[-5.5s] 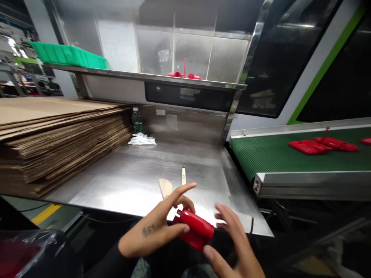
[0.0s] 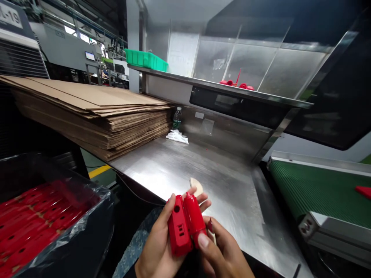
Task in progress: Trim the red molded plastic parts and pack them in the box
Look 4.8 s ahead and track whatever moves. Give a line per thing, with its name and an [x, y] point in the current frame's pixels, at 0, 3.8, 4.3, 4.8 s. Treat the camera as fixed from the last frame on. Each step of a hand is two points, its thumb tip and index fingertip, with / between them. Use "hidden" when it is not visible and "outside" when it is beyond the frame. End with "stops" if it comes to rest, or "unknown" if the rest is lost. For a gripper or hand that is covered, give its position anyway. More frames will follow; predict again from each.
red molded plastic part: [185, 224] hidden [179, 214] [209, 231]
beige wedge-shaped pad: [196, 186] [175, 213] [205, 204] [211, 195]
slim trimming knife: [212, 235] [226, 193] stops
right hand: [205, 230]/[196, 219] [174, 210]/[177, 198] [217, 218]/[217, 208] unknown

